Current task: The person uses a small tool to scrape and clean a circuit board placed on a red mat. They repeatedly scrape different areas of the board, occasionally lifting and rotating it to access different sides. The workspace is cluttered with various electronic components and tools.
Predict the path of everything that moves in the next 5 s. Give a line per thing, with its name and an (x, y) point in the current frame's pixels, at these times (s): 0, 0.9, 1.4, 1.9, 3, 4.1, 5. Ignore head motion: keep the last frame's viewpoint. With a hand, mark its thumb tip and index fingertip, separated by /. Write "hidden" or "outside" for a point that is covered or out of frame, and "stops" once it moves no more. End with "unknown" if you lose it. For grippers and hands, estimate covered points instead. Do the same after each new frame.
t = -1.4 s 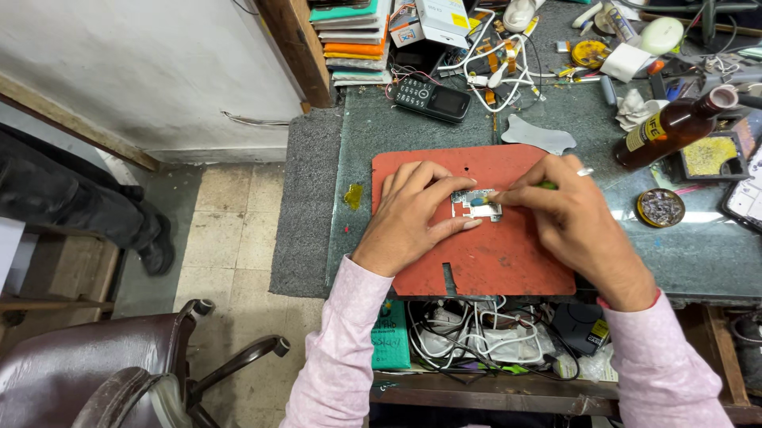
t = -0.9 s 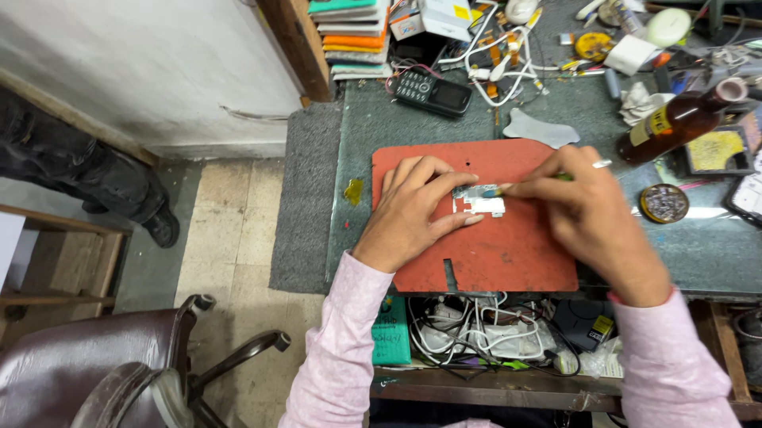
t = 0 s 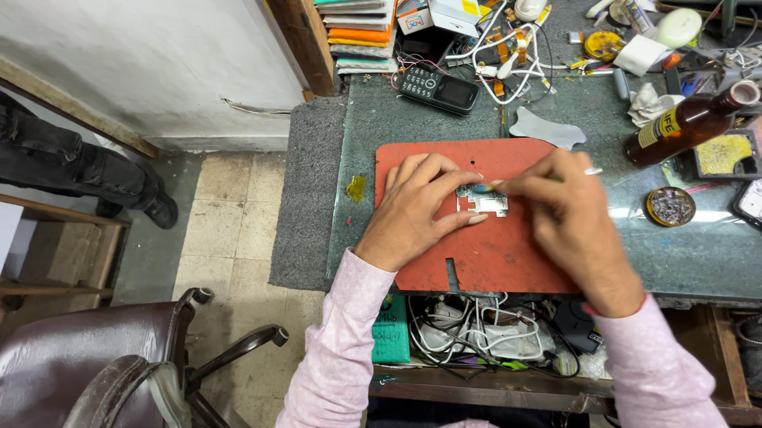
small green-handled cleaning brush: (512, 183) (501, 183) (509, 181) (507, 178) (492, 229) (502, 246) (502, 240)
left hand: (479, 225)/(477, 180) (483, 225)/(478, 176) (480, 225)/(476, 176) (481, 224)/(477, 173) (470, 225)/(472, 179) (464, 232)/(484, 182) (463, 232)/(488, 180)
right hand: (537, 199)/(499, 184) (528, 196)/(494, 183) (528, 197)/(490, 181) (531, 197)/(494, 178) (482, 239)/(480, 215) (488, 255)/(478, 223) (487, 239)/(480, 207)

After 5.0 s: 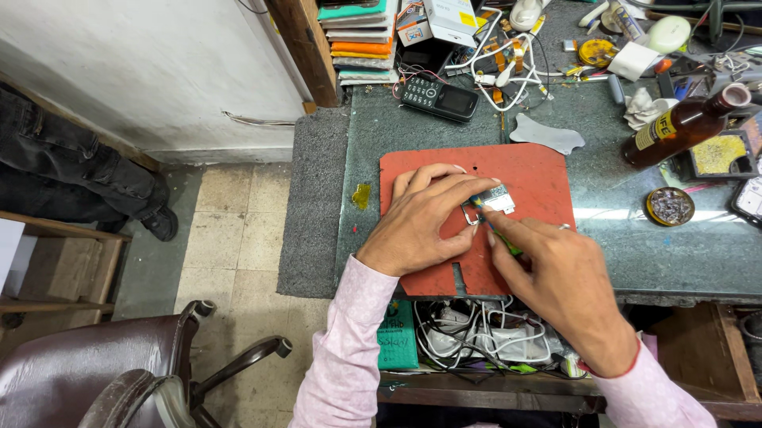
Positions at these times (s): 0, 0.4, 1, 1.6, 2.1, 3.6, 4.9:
left hand: (469, 237)/(492, 185) (470, 233)/(493, 187) (473, 235)/(494, 190) (470, 234)/(494, 191) (469, 235)/(492, 192) (467, 231)/(490, 189) (475, 229)/(457, 193)

